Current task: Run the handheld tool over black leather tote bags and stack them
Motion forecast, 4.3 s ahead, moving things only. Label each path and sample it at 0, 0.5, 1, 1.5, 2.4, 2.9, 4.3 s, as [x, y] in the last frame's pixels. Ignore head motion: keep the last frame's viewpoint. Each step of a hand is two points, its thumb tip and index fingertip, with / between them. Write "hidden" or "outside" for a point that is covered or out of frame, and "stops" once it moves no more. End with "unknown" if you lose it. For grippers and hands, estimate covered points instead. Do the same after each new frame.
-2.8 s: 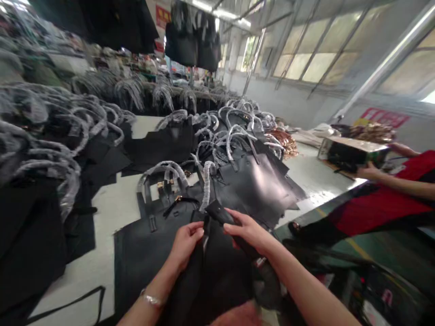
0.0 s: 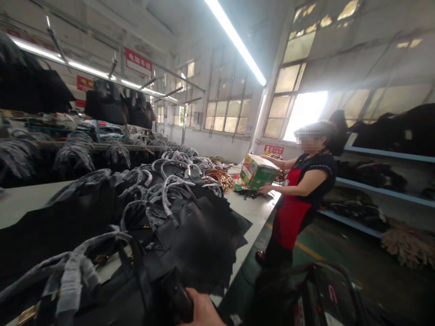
black handheld nozzle tool with hose: [179, 297] [200, 292] [211, 301] outside outside outside outside
right hand: outside/[180, 299] outside/[204, 286] [209, 325]/[214, 281] outside outside outside outside/[144, 320]

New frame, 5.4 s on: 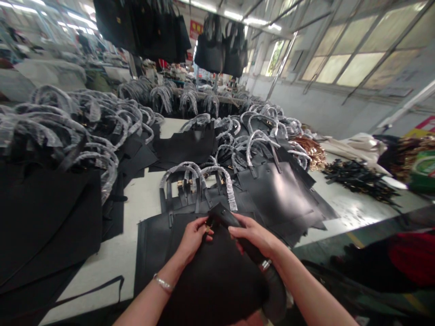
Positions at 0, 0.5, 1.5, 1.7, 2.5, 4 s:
black handheld nozzle tool with hose: [238, 233] [235, 240] [236, 247] [237, 238] [248, 227] [290, 269]
black leather tote bag with gold buckle: [207, 269] [211, 251] [215, 266] [215, 268] [214, 263] [192, 258]
left hand: [211, 225]/[213, 219] [212, 229]/[209, 221] [215, 241]/[218, 233] [220, 244]/[222, 243] [196, 218]/[188, 210] [177, 209]/[171, 212]
right hand: [231, 235]/[224, 219] [229, 246]/[222, 223] [233, 261]/[227, 233] [235, 246]/[234, 225] [243, 227]/[244, 213] [275, 248]/[274, 251]

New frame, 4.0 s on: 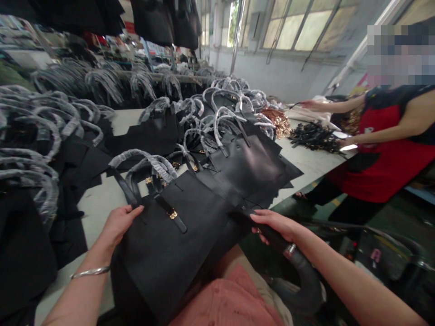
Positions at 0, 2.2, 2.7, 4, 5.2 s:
black handheld nozzle tool with hose: [262, 228] [235, 208] [225, 209] [219, 189] [271, 229]
black leather tote bag with gold buckle: [173, 249] outside outside stops
left hand: [146, 208]/[141, 213] [31, 219]/outside [186, 220]/[181, 204] unknown
right hand: [248, 215]/[248, 217] [233, 215]/[240, 202] [220, 209]/[222, 199] [207, 180]/[211, 185] [258, 220]/[257, 219]

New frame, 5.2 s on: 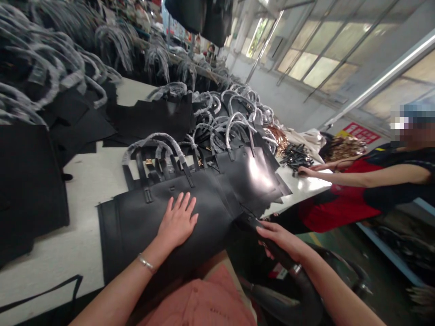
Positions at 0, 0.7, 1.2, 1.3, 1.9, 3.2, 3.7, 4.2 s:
black handheld nozzle tool with hose: [265, 237] [265, 222] [217, 212] [209, 208] [186, 209] [143, 220] [164, 216] [173, 200]
right hand: [256, 227]/[252, 226] [260, 208]/[255, 206] [205, 206]/[202, 207] [196, 201]/[195, 204] [172, 206]/[175, 210] [122, 215]/[130, 216] [149, 215]/[153, 208] [155, 195]/[159, 188]

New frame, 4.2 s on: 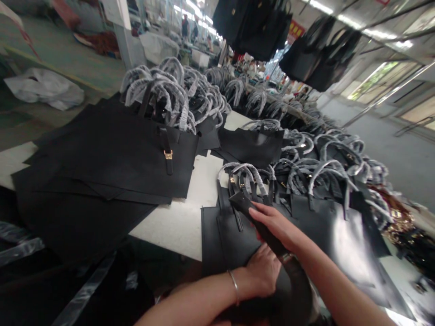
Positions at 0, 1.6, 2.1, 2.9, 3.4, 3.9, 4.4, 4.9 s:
black handheld nozzle tool with hose: [257, 221] [247, 244] [246, 243] [263, 235] [258, 245] [259, 242] [260, 240] [262, 239]
black leather tote bag with gold buckle: [258, 258] [259, 247] [258, 263] [264, 257] [262, 255] [265, 260] [252, 269] [253, 263]
right hand: [247, 209]/[245, 203] [251, 255]/[247, 237] [246, 244]/[243, 230] [257, 230]/[256, 217] [258, 256]/[267, 234] [255, 256]/[268, 234] [258, 255]/[269, 232] [255, 258]/[268, 233]

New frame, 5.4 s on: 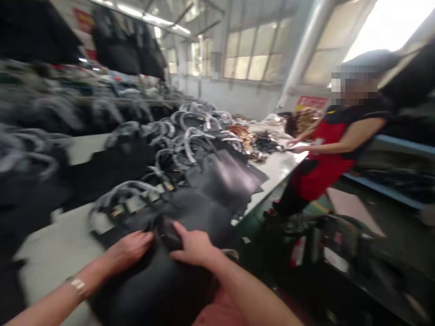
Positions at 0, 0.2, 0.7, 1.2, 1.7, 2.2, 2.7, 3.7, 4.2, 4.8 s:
black handheld nozzle tool with hose: [170, 235] [168, 239] [173, 239] [165, 237] [164, 237] [176, 232] [174, 242] [181, 240] [175, 242] [230, 209]
black leather tote bag with gold buckle: [163, 263] [170, 272] [174, 269] [172, 265] [174, 260] [176, 260] [169, 275] [175, 270] [176, 268] [180, 257]
left hand: [153, 236]/[154, 239] [139, 239]/[144, 239] [133, 237]/[138, 230] [129, 236]/[138, 227] [128, 236]/[137, 227] [135, 238]/[134, 234] [141, 248]/[149, 248] [159, 252]/[160, 249] [162, 254]/[163, 247] [168, 219]/[168, 207]
right hand: [168, 260]/[174, 225] [172, 253]/[175, 222] [170, 253]/[170, 229] [151, 245]/[158, 243] [152, 248]/[160, 245] [169, 241]/[170, 234] [176, 255]/[171, 238] [180, 254]/[177, 236] [173, 258]/[169, 242] [223, 212]/[225, 203]

